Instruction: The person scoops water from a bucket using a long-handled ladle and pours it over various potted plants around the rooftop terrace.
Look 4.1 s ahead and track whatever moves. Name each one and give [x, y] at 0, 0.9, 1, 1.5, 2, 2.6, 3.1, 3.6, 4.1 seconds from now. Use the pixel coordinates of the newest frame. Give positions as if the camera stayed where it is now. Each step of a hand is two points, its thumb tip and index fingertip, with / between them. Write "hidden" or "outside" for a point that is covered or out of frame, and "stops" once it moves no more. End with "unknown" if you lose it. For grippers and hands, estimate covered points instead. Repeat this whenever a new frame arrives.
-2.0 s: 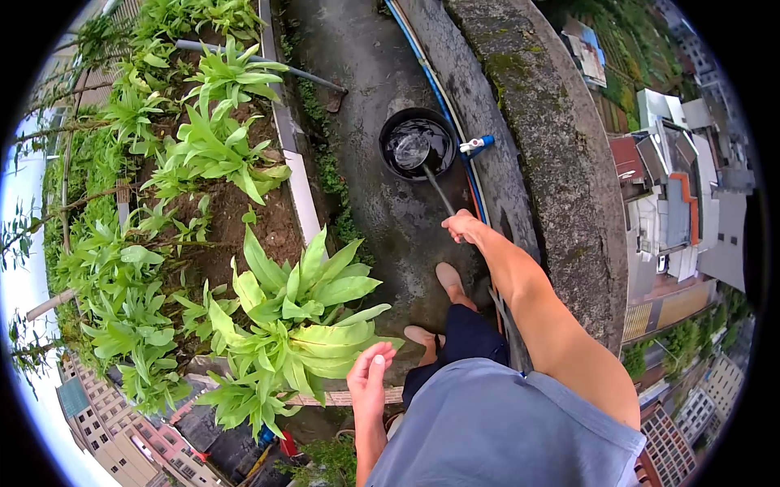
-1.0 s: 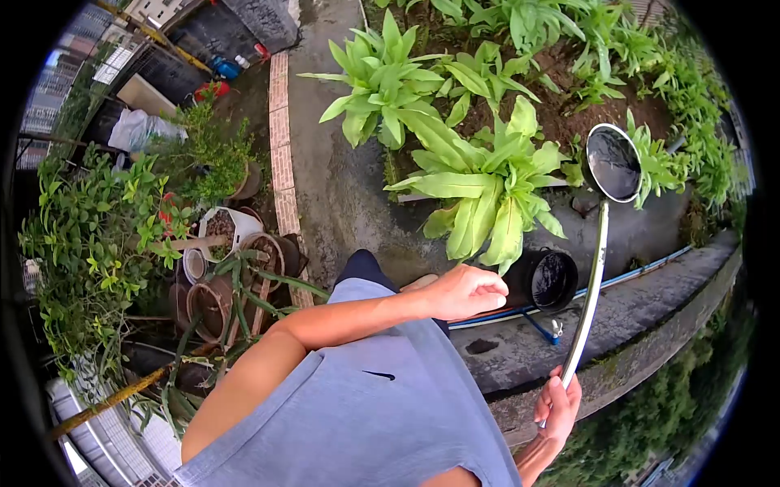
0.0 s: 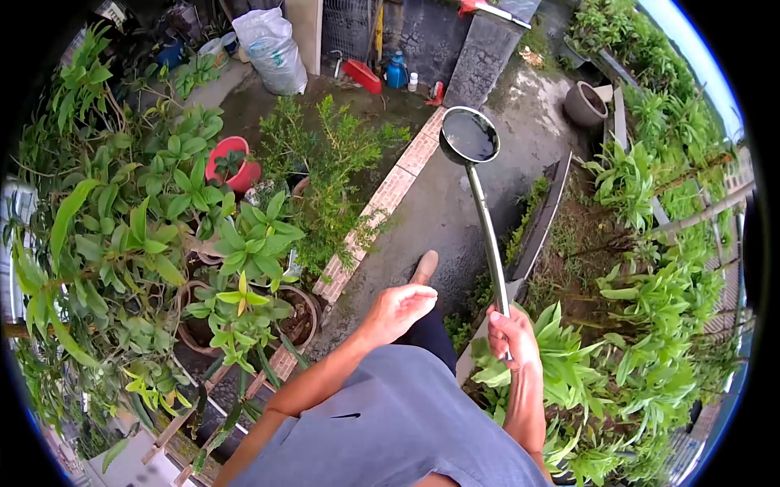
long-handled metal ladle: [483, 213] [369, 7] [358, 2] outside [202, 12] [152, 29] [128, 39] [116, 45] [107, 48]
left hand: [430, 301]/[435, 296] [386, 25]/[388, 28] [374, 12]/[376, 16] outside [211, 9]/[213, 12] [150, 23]/[152, 26] [126, 40]/[128, 42] [112, 48]/[113, 49] [107, 48]/[108, 49]
right hand: [494, 313]/[491, 314] [420, 24]/[421, 27] [412, 11]/[413, 14] outside outside [171, 16]/[172, 16] [141, 28]/[142, 28] [124, 37]/[125, 37] [116, 39]/[117, 39]

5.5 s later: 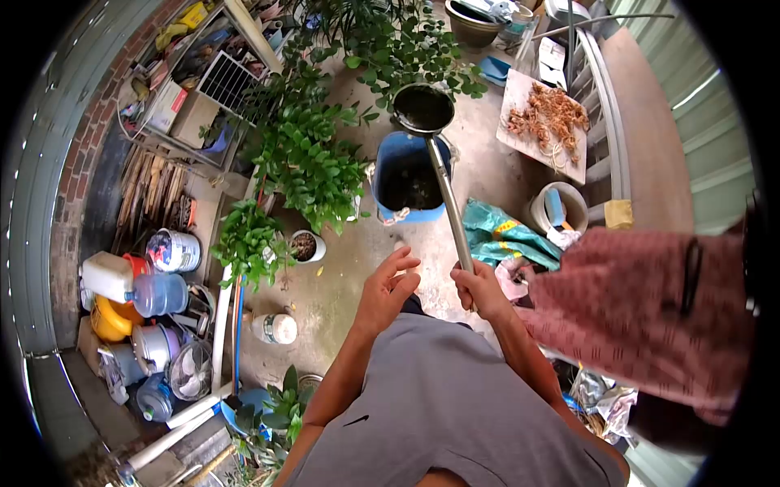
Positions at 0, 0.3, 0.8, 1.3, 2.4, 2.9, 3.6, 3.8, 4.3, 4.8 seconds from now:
long-handled metal ladle: [442, 177] [445, 69] [462, 8] outside [422, 9] [405, 9] [401, 8] [402, 8] [414, 9] [404, 11]
left hand: [417, 280]/[418, 264] [393, 139]/[395, 135] [411, 44]/[408, 47] outside [429, 3]/[426, 8] [427, 12]/[423, 17] [426, 12]/[424, 17] [427, 12]/[425, 18] [429, 6]/[427, 13] [430, 3]/[429, 10]
right hand: [455, 273]/[456, 278] [456, 134]/[459, 139] [479, 38]/[483, 43] [477, 19]/[480, 21] [426, 15]/[430, 14] [407, 10]/[410, 9] [399, 7]/[401, 8] [401, 7]/[402, 7] [418, 12]/[421, 12] [413, 13]/[415, 13]

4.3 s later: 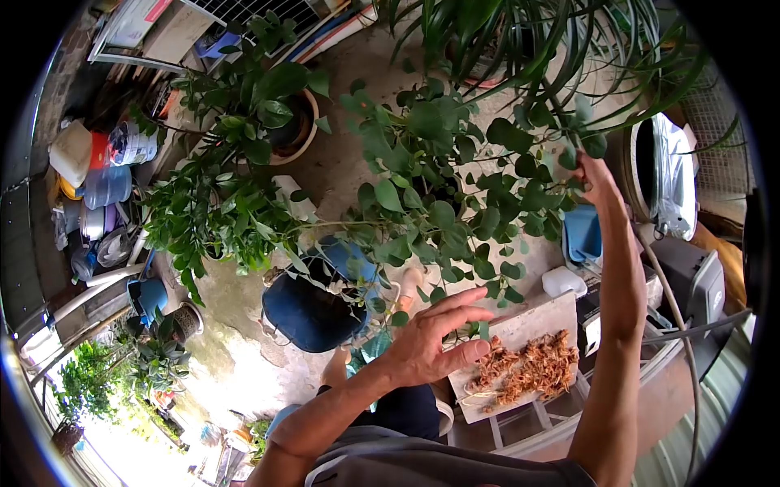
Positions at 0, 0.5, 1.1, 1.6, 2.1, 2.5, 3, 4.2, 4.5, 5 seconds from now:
long-handled metal ladle: [570, 136] [543, 128] [564, 117] [560, 118] [531, 135] [471, 85] [470, 65] hidden hidden hidden
left hand: [488, 350]/[489, 315] [482, 379]/[485, 339] [451, 373]/[458, 335] [444, 366]/[451, 331] [457, 364]/[463, 332] [452, 347]/[451, 318] [431, 336]/[433, 309] [394, 324]/[396, 299] [396, 329]/[398, 303] [412, 352]/[417, 326]
right hand: [571, 150]/[573, 158] [552, 152]/[553, 161] [573, 133]/[570, 141] [564, 129]/[562, 131] [540, 150]/[546, 156] [484, 90]/[487, 98] [481, 60]/[491, 71] [482, 45]/[475, 37] [494, 57]/[484, 48] [508, 81]/[516, 88]

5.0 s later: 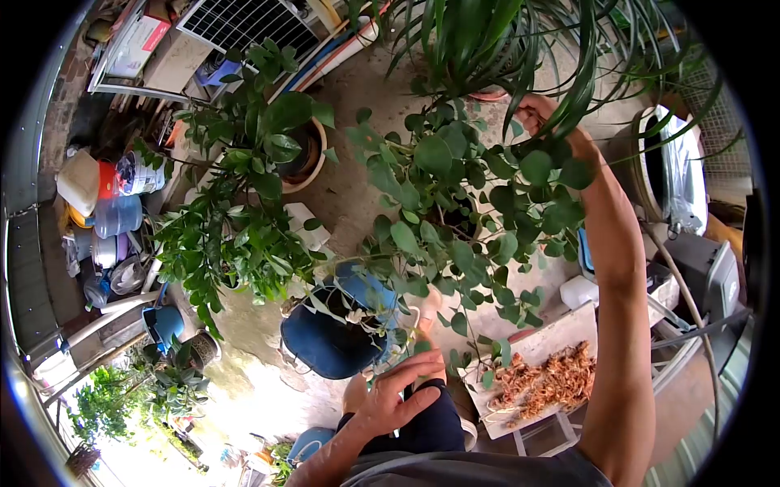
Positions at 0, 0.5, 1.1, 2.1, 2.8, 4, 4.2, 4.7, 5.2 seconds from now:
long-handled metal ladle: hidden hidden hidden [561, 106] [556, 114] [574, 104] [577, 103] [585, 106] [577, 115]
left hand: [437, 391]/[441, 366] [415, 430]/[420, 404] [428, 444]/[434, 415] [422, 458]/[428, 427] [442, 460]/[446, 428] [440, 460]/[445, 432] [437, 455]/[442, 429] [440, 458]/[444, 431] [433, 477]/[437, 448]
right hand: [518, 101]/[526, 109] [520, 102]/[524, 112] [514, 91]/[522, 103] [571, 116]/[577, 117] [566, 110]/[573, 118] [576, 104]/[582, 106] [586, 99]/[591, 107] [591, 107]/[593, 115] [589, 133]/[597, 144]

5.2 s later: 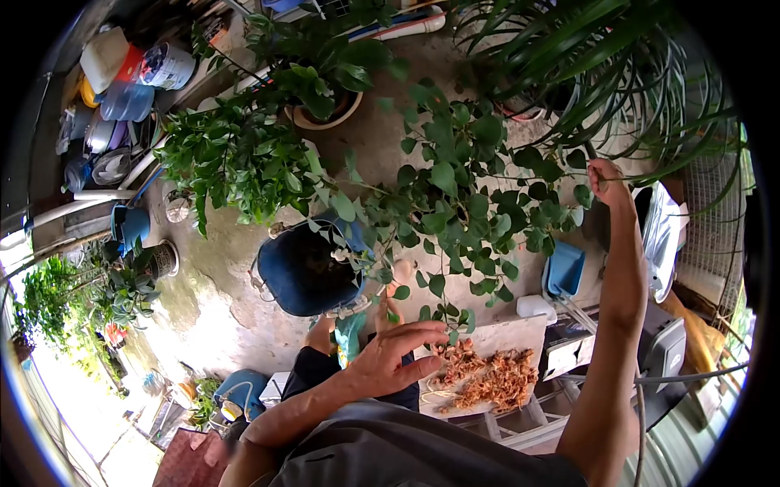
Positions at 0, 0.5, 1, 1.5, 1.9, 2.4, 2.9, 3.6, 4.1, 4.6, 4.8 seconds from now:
long-handled metal ladle: [586, 144] [601, 186] [611, 287] [429, 419] [254, 421] [137, 330] [88, 291] [74, 354] [86, 370] [96, 384] [95, 383]
left hand: [442, 365]/[446, 338] [396, 393]/[403, 369] [293, 411]/[302, 395] [158, 351]/[164, 341] [110, 314]/[115, 308] [107, 347]/[114, 342] [93, 360]/[97, 352] [102, 392]/[104, 388] [101, 398]/[104, 394] [104, 405]/[105, 402] [100, 404]/[102, 401]
right hand: [591, 159]/[594, 168] [609, 223]/[598, 222] [583, 338]/[578, 330] [386, 453]/[393, 437] [248, 451]/[248, 447] [179, 412]/[184, 398] [118, 361]/[120, 352] [82, 360]/[84, 357] [88, 373]/[90, 370] [98, 388]/[100, 386] [97, 388]/[99, 386]

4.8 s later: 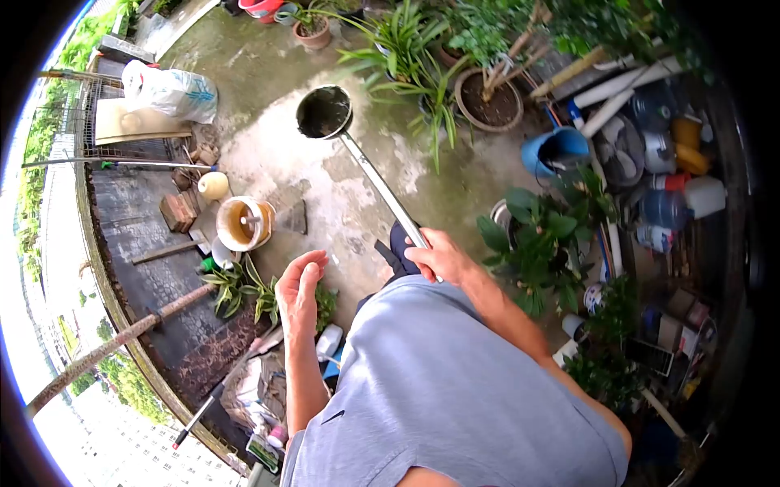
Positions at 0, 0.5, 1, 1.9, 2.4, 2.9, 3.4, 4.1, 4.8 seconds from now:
long-handled metal ladle: [364, 167] [236, 14] [157, 3] outside hidden hidden hidden hidden hidden
left hand: [314, 263]/[320, 253] [197, 60]/[206, 60] [131, 35]/[137, 34] [121, 6]/[126, 3] outside unknown
right hand: [408, 253]/[408, 247] [260, 35]/[266, 39] [165, 7]/[170, 9] outside unknown

